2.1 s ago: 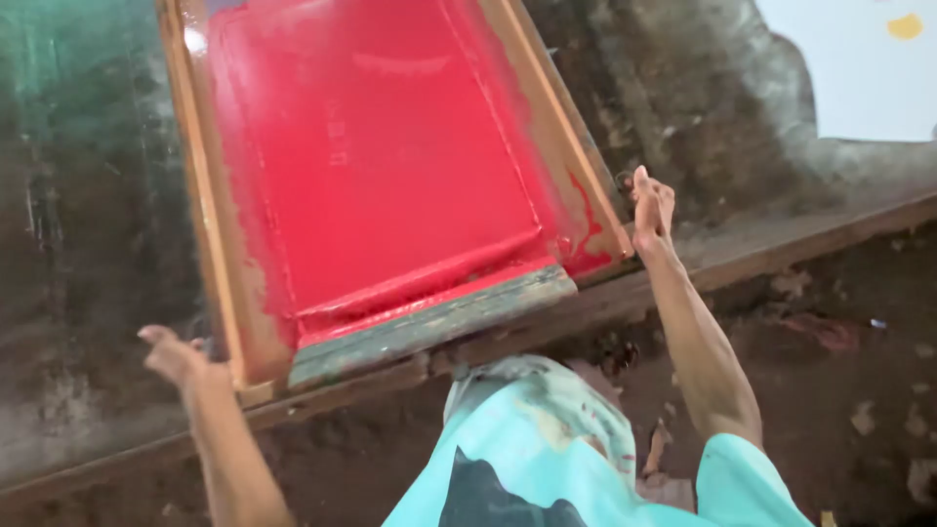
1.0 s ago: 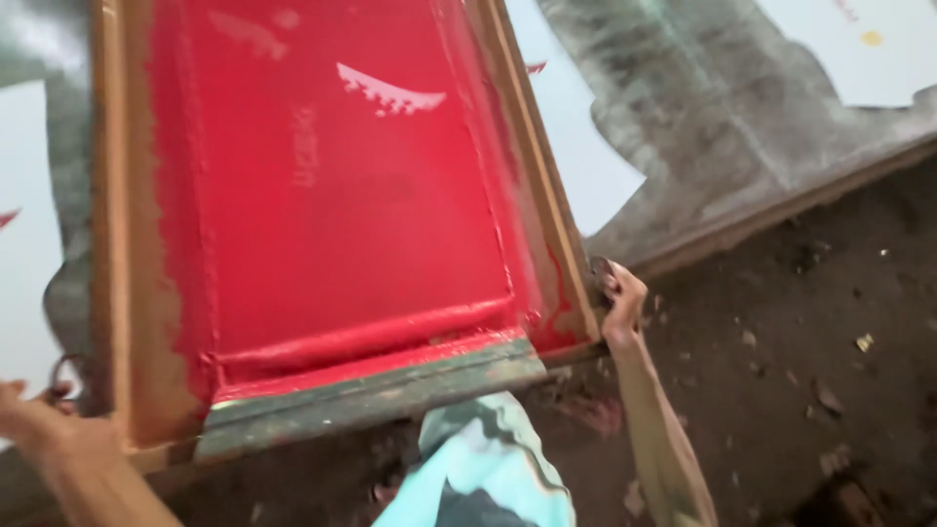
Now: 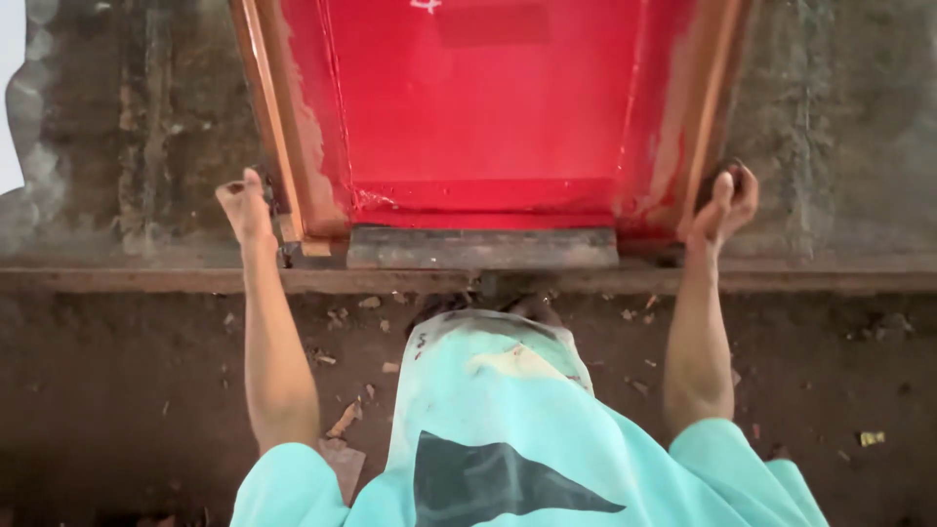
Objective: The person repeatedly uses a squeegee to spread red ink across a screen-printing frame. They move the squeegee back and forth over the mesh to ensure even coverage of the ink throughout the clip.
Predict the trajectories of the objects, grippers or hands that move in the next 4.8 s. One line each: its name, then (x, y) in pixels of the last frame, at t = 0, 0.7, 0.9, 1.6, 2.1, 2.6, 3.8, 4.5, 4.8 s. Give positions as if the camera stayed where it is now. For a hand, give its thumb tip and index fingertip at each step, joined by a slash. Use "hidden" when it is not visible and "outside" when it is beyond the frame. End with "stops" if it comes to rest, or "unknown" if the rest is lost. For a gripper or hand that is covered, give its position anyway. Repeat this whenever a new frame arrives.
long gray-green squeegee: (483, 247) (483, 247) (477, 244) (475, 192) outside outside outside (481, 73) (481, 162)
left hand: (252, 173)/(244, 184) (321, 209)/(306, 198) (381, 260)/(383, 229) (370, 200)/(370, 188) outside outside outside (384, 85)/(378, 83) (373, 181)/(376, 167)
right hand: (724, 175)/(730, 166) (641, 205)/(654, 185) (591, 264)/(583, 236) (579, 198)/(578, 185) outside outside unknown

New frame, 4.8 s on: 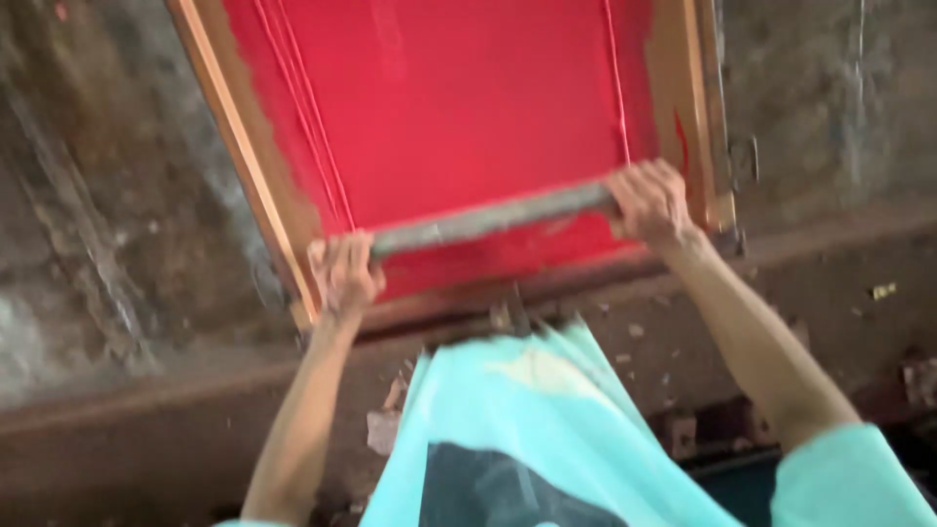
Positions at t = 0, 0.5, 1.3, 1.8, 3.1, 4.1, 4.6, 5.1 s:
wooden screen-printing frame with red mesh: (454, 95) (454, 95) (446, 26) (441, 32) (483, 73) (462, 19) (461, 45) (461, 45)
long gray-green squeegee: (490, 218) (515, 283) (511, 283) (511, 283) (511, 283) (511, 283) (511, 283) (500, 253)
left hand: (372, 256)/(370, 242) (415, 313)/(391, 293) (194, 249)/(221, 242) (194, 271)/(220, 264) (223, 271)/(233, 274) (272, 257)/(269, 256) (369, 310)/(342, 303) (402, 277)/(389, 263)
right hand: (609, 201)/(612, 187) (619, 274)/(628, 243) (792, 109)/(775, 140) (781, 123)/(758, 137) (797, 124)/(784, 114) (741, 127)/(753, 115) (644, 240)/(661, 213) (617, 224)/(614, 203)

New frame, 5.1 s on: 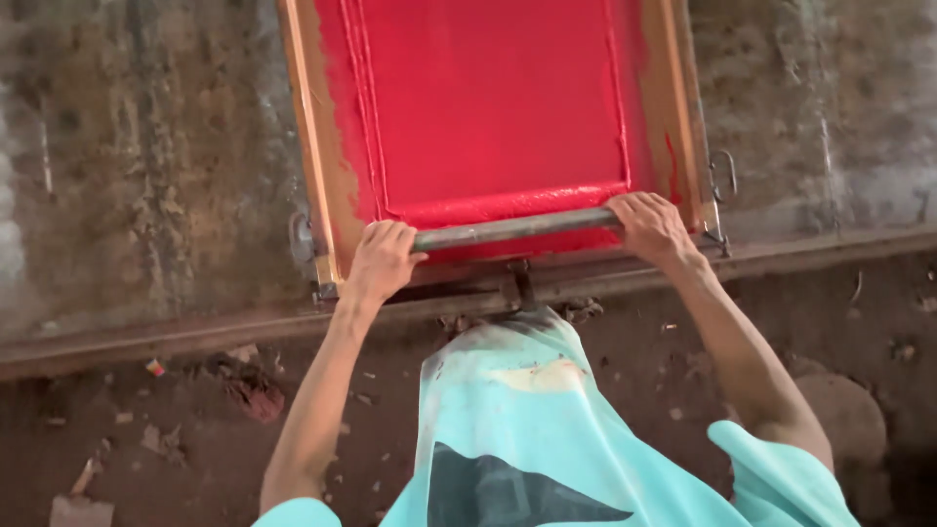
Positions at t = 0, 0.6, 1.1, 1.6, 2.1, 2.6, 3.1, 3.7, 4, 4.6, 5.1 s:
wooden screen-printing frame with red mesh: (490, 88) (490, 88) (490, 88) (490, 88) (490, 88) (490, 88) (490, 88) (490, 88) (490, 88) (480, 73) (473, 58)
long gray-green squeegee: (512, 228) (510, 174) outside outside (510, 161) outside outside (506, 177) (510, 199) (526, 247) (526, 247)
left hand: (418, 247)/(410, 230) (417, 195)/(405, 191) outside outside (404, 183)/(399, 174) outside outside (408, 194)/(400, 190) (416, 224)/(406, 216) (329, 218)/(305, 217) (192, 197)/(210, 217)
right hand: (614, 221)/(613, 200) (605, 167)/(606, 156) outside outside (606, 151)/(606, 136) outside unknown

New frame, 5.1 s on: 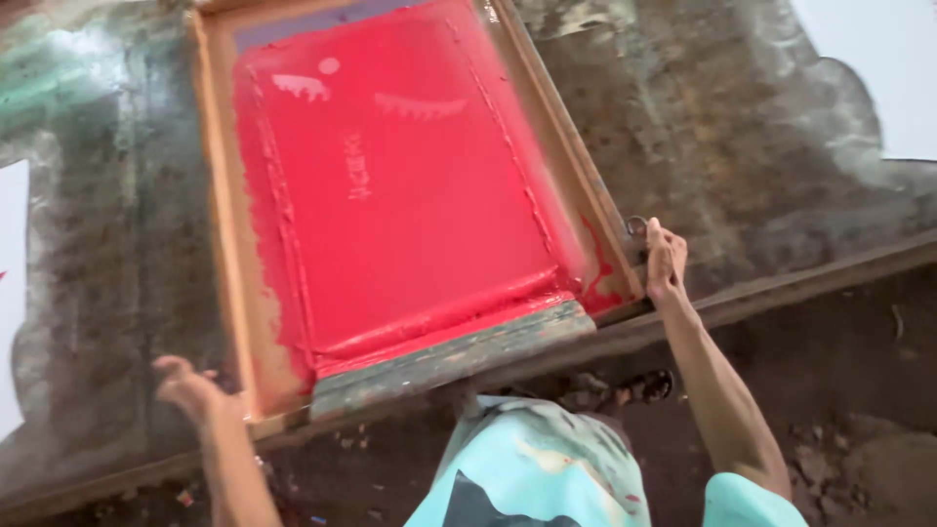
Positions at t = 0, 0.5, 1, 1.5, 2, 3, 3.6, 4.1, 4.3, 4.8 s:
wooden screen-printing frame with red mesh: (403, 190) (391, 188) (320, 241) (411, 178) (431, 199) (414, 186) (429, 213) stops
long gray-green squeegee: (454, 357) (454, 357) (454, 357) (454, 357) (454, 357) (454, 357) (449, 342) (443, 344) (431, 306) (375, 121)
left hand: (146, 364)/(168, 377) (179, 339)/(196, 347) (53, 345)/(94, 339) (57, 345)/(71, 333) (169, 384)/(183, 385) (235, 381)/(221, 381) (350, 387)/(341, 371) (342, 377)/(334, 367) (327, 338)/(322, 327) (289, 152)/(276, 140)
right hand: (654, 220)/(643, 239) (661, 222)/(644, 234) (562, 344)/(544, 347) (703, 247)/(683, 257) (667, 227)/(659, 224) (607, 264)/(646, 240) (554, 327)/(545, 307) (544, 314)/(535, 302) (527, 272)/(519, 265) (447, 90)/(464, 84)

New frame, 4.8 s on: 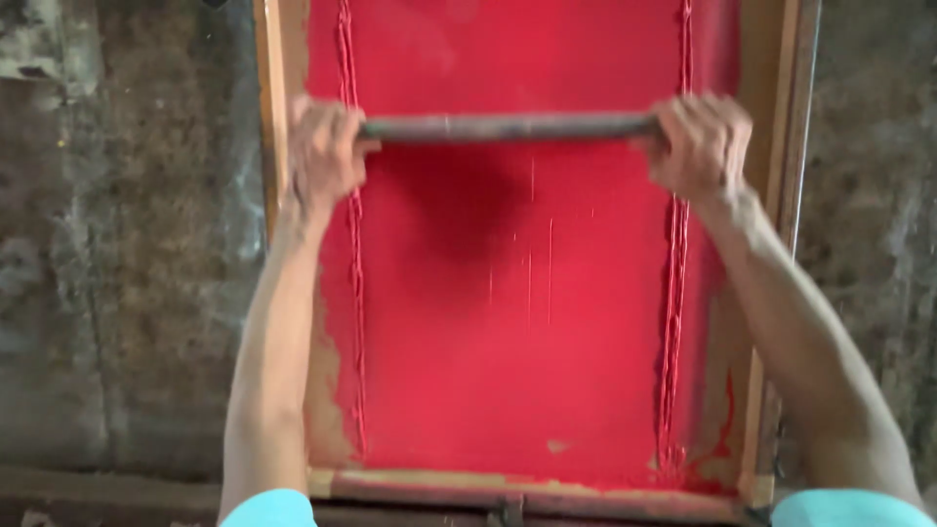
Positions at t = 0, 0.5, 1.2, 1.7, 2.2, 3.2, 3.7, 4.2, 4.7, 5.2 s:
wooden screen-printing frame with red mesh: (524, 227) (524, 227) (524, 227) (524, 227) (524, 227) (524, 227) (492, 187) (490, 174) (485, 181) (547, 222)
long gray-green squeegee: (508, 129) (512, 12) (518, 391) outside (520, 46) (519, 521) outside stops
left hand: (374, 136)/(360, 122) (373, 24)/(357, 10) (387, 372)/(382, 364) outside (381, 57)/(360, 47) (406, 495)/(389, 477) (221, 361)/(250, 363) (179, 376)/(203, 356) (197, 377)/(226, 360) (199, 359)/(230, 346)
right hand: (635, 124)/(664, 123) (636, 26)/(672, 21) (643, 409)/(655, 396) outside unknown

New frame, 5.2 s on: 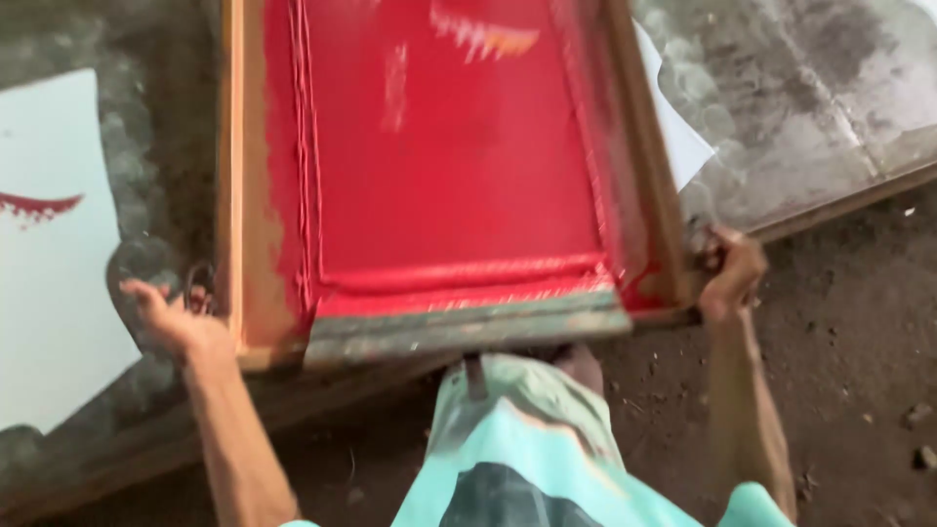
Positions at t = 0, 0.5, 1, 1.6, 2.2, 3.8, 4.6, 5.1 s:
wooden screen-printing frame with red mesh: (447, 139) (481, 107) (424, 161) (426, 133) stops
long gray-green squeegee: (468, 328) (468, 328) (468, 328) (468, 328) (437, 299) outside (406, 172) outside
left hand: (125, 290)/(161, 292) (118, 314)/(126, 297) (200, 330)/(171, 333) (238, 349)/(206, 348) (343, 327)/(327, 320) outside (317, 233)/(304, 224) outside
right hand: (726, 227)/(711, 225) (803, 175)/(796, 160) (686, 196)/(684, 177) (643, 227)/(663, 199) (563, 265)/(560, 250) outside (533, 178)/(537, 160) outside

